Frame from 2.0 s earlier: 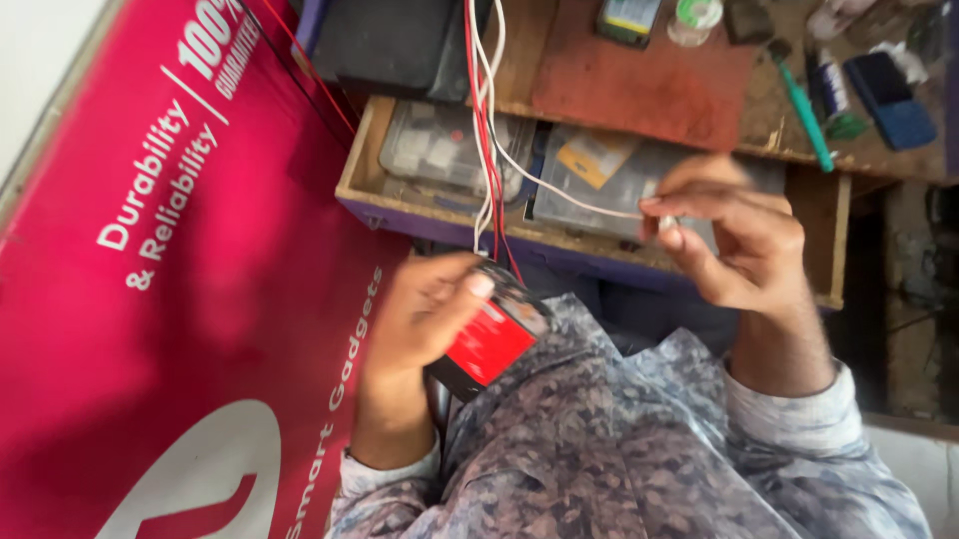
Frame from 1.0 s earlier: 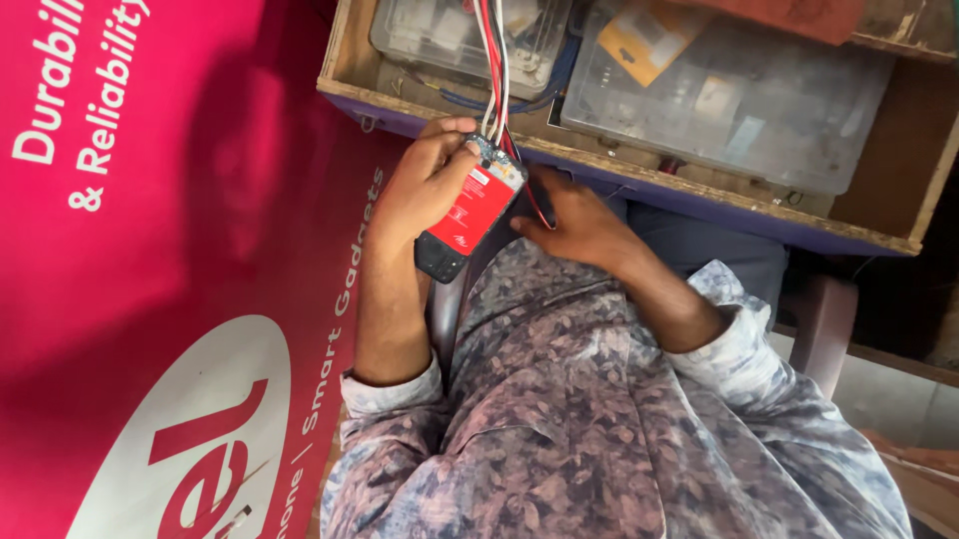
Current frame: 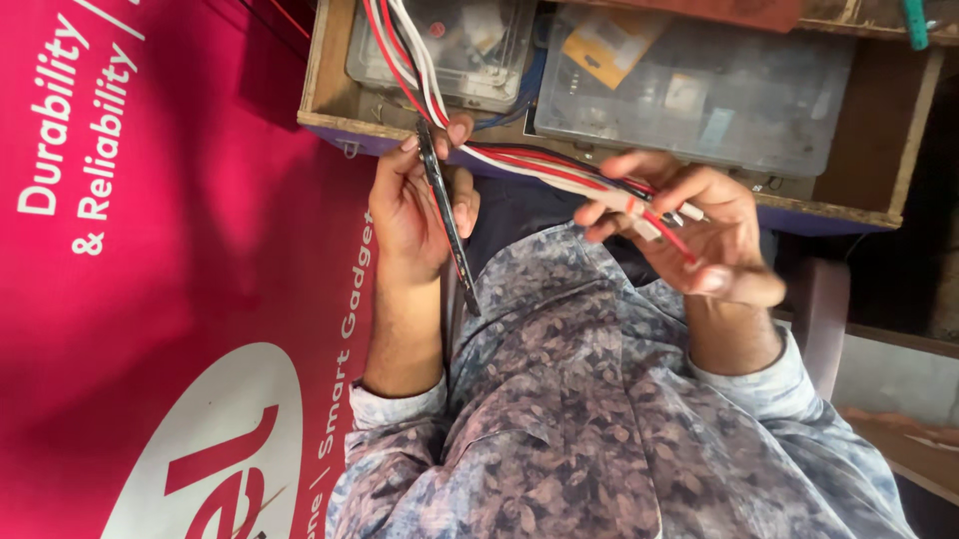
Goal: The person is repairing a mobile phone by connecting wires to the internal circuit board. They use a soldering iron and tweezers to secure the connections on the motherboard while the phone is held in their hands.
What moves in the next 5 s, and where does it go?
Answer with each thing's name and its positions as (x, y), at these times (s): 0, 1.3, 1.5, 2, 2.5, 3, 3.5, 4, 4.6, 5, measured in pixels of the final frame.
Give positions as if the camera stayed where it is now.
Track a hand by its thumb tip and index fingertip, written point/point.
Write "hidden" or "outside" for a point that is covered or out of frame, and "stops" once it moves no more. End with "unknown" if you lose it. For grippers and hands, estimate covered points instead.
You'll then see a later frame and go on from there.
opened smartphone with red battery: (447, 217) (481, 224) (482, 224) (474, 240) (521, 283) (522, 279) (523, 277) (525, 277) (530, 280) (533, 280)
bunch of red and white cables: (502, 156) (537, 169) (539, 168) (523, 132) stops
white charging cable: (577, 184) (589, 189) (590, 189) (571, 196) (615, 150) stops
left hand: (403, 138)/(439, 155) (456, 149)/(493, 144) (459, 150)/(495, 143) (476, 183)/(485, 169) (534, 230)/(502, 250) (533, 236)/(520, 243) (538, 230)/(514, 246) (539, 232)/(513, 247) (542, 237)/(517, 247) (547, 234)/(526, 248)
right hand: (687, 273)/(656, 210) (667, 194)/(664, 153) (666, 194)/(664, 159) (629, 243)/(619, 235) (614, 234)/(591, 224) (612, 254)/(585, 235) (605, 244)/(582, 231) (604, 245)/(581, 232) (629, 250)/(587, 237) (633, 244)/(588, 238)

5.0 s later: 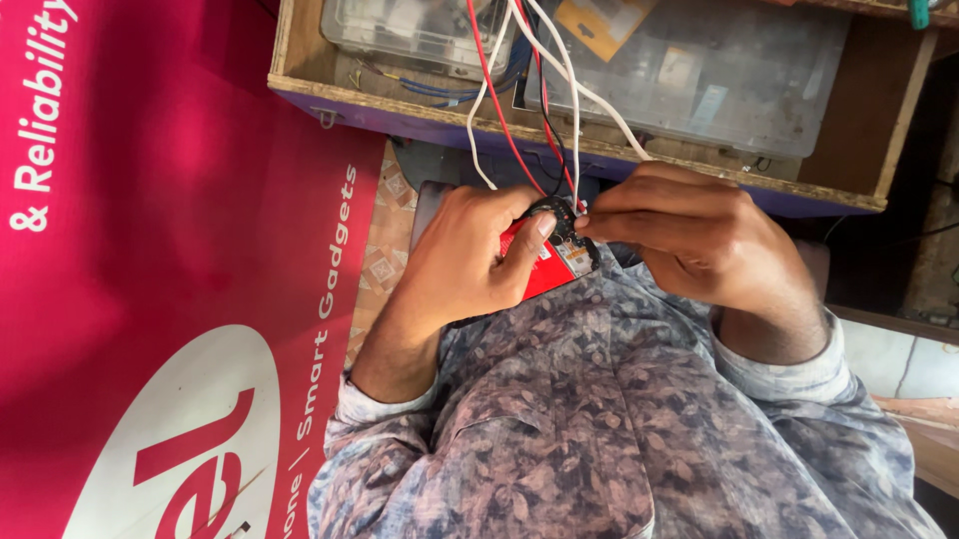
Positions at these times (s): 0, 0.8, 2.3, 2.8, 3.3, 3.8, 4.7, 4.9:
opened smartphone with red battery: (536, 266) (528, 249) (512, 263) (549, 318) (499, 166) (497, 158) (506, 158) (519, 165)
white charging cable: (626, 129) (650, 122) (635, 87) (689, 143) outside outside outside outside
left hand: (552, 218)/(529, 233) (553, 186)/(535, 201) (528, 173)/(559, 187) (579, 231)/(606, 254) (462, 94)/(507, 80) (509, 69)/(503, 105) (529, 52)/(508, 116) (550, 47)/(544, 105)
right hand: (640, 231)/(595, 223) (656, 183)/(670, 141) (690, 169)/(702, 127) (614, 200)/(668, 97) (614, 216)/(647, 141) (585, 237)/(573, 236) stops

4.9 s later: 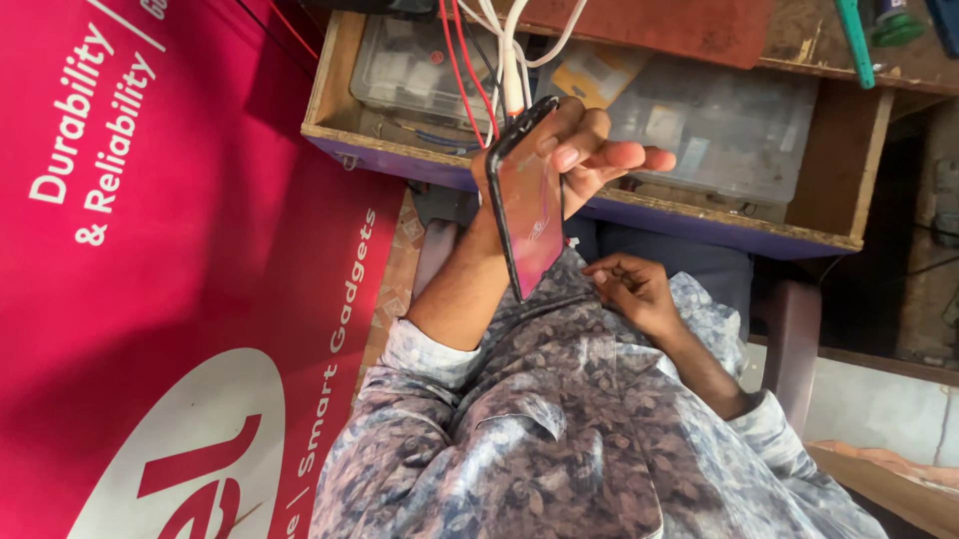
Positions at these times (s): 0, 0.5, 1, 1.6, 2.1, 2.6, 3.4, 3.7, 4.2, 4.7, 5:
opened smartphone with red battery: (527, 199) (604, 205) (644, 226) (637, 222) (634, 221) (638, 222) (644, 229) (608, 240) (530, 198) (560, 271) (565, 275)
white charging cable: (572, 24) (698, 35) (738, 77) (733, 73) (741, 70) (740, 72) (742, 87) (699, 58) outside (666, 149) (658, 158)
left hand: (552, 106)/(548, 151) (616, 143)/(604, 160) (651, 183)/(640, 188) (643, 180)/(645, 178) (632, 197)/(654, 168) (646, 188)/(648, 182) (652, 193)/(657, 184) (610, 155)/(643, 180) (535, 112)/(565, 127) (605, 231)/(575, 237) (603, 242)/(570, 242)
right hand: (596, 273)/(585, 273) (655, 241)/(645, 245) (705, 184)/(713, 159) (698, 177)/(713, 161) (698, 177)/(720, 158) (699, 179)/(718, 149) (700, 193)/(719, 160) (770, 204)/(760, 128) (740, 198)/(754, 148) (646, 275)/(636, 248) (642, 269)/(641, 249)

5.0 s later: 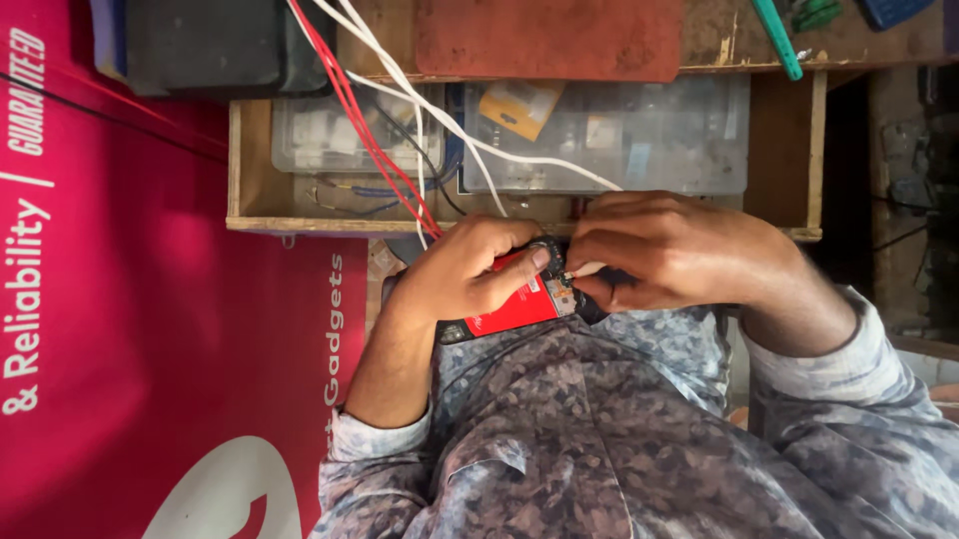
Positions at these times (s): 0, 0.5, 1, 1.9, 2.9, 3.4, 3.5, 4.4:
opened smartphone with red battery: (512, 299) (518, 299) (512, 311) (478, 332) (454, 320) (580, 108) (589, 70) (601, 63)
white charging cable: (581, 171) (582, 177) (561, 186) (561, 181) (382, 187) hidden hidden hidden
wooden drawer with purple front: (524, 228) (524, 228) (524, 228) (524, 228) (531, 225) (543, 156) (550, 150) hidden
left hand: (545, 260)/(514, 262) (550, 255)/(532, 259) (536, 268)/(515, 275) (498, 286)/(483, 299) (460, 272)/(470, 271) (595, 53)/(591, 59) (614, 29)/(613, 21) (617, 65)/(627, 8)
right hand: (586, 290)/(581, 270) (593, 280)/(586, 265) (574, 288)/(568, 272) (590, 290)/(588, 270) (556, 235)/(578, 253) (558, 163)/(570, 158) (553, 152)/(565, 153) (682, 67)/(698, 41)

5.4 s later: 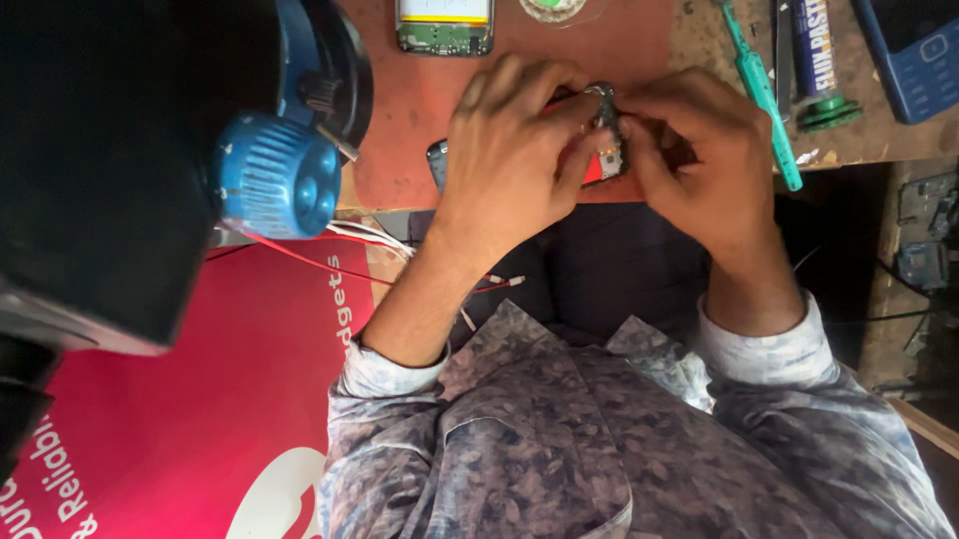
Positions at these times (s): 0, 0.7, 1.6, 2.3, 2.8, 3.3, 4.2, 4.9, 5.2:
opened smartphone with red battery: (566, 150) (572, 151) (588, 153) (576, 159) (569, 159) (566, 164) (566, 167) (568, 164) (574, 168)
flux paste syringe: (815, 48) (815, 48) (815, 48) (868, 80) (747, 193) (684, 216) (682, 215) (686, 215) (853, 158)
left hand: (591, 134)/(593, 105) (586, 131)/(596, 105) (603, 211)/(626, 100) (594, 197)/(623, 100) (587, 206)/(620, 112) (578, 202)/(604, 129) (579, 206)/(609, 125) (582, 207)/(611, 123) (593, 207)/(610, 112)
right hand: (639, 119)/(629, 103) (673, 113)/(673, 100) (832, 115)/(875, 75) (889, 129)/(916, 101) (764, 222)/(802, 201) (721, 245)/(746, 229) (721, 237)/(743, 226) (726, 239)/(748, 226) (881, 229)/(906, 197)

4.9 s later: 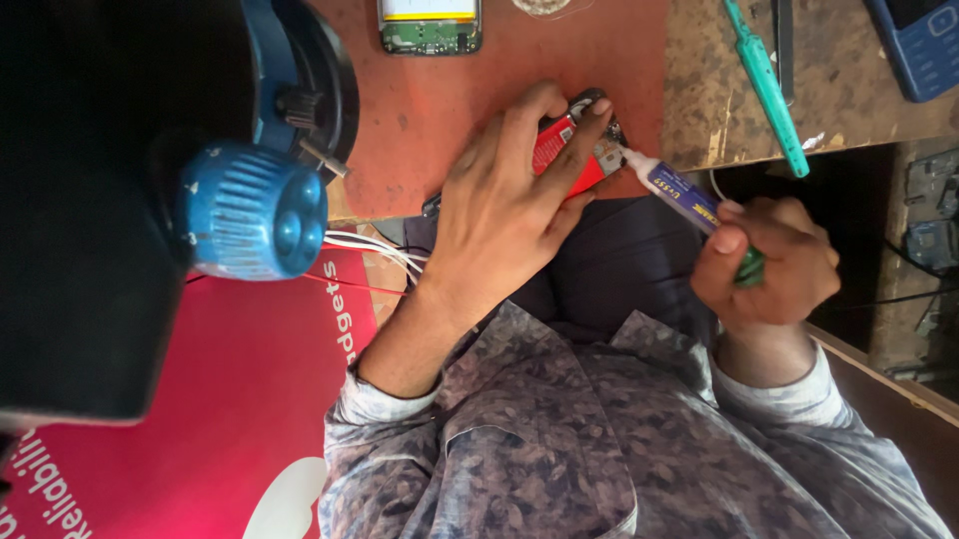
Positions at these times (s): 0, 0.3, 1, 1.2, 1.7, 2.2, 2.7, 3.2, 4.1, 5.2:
opened smartphone with red battery: (557, 150) (564, 154) (582, 139) (582, 144) (561, 145) (558, 154) (555, 169) stops
flux paste syringe: (685, 198) (864, 133) (828, 60) stops
soldering iron: hidden hidden hidden hidden hidden (688, 273) (658, 261) (654, 265) (642, 267) (643, 268)
left hand: (574, 194)/(600, 106) (585, 194)/(599, 93) (605, 173)/(599, 69) (604, 182)/(597, 74) (588, 190)/(570, 75) (588, 201)/(564, 88) (594, 211)/(556, 106) (588, 233)/(557, 111) (592, 232)/(555, 114) (580, 220)/(558, 118)
right hand: (726, 224)/(750, 209) (892, 210)/(920, 175) outside (940, 185)/(957, 152) (811, 237)/(826, 193) (640, 210)/(654, 176) (620, 212)/(627, 188) (617, 207)/(621, 186) (607, 210)/(616, 189) (609, 211)/(616, 190)

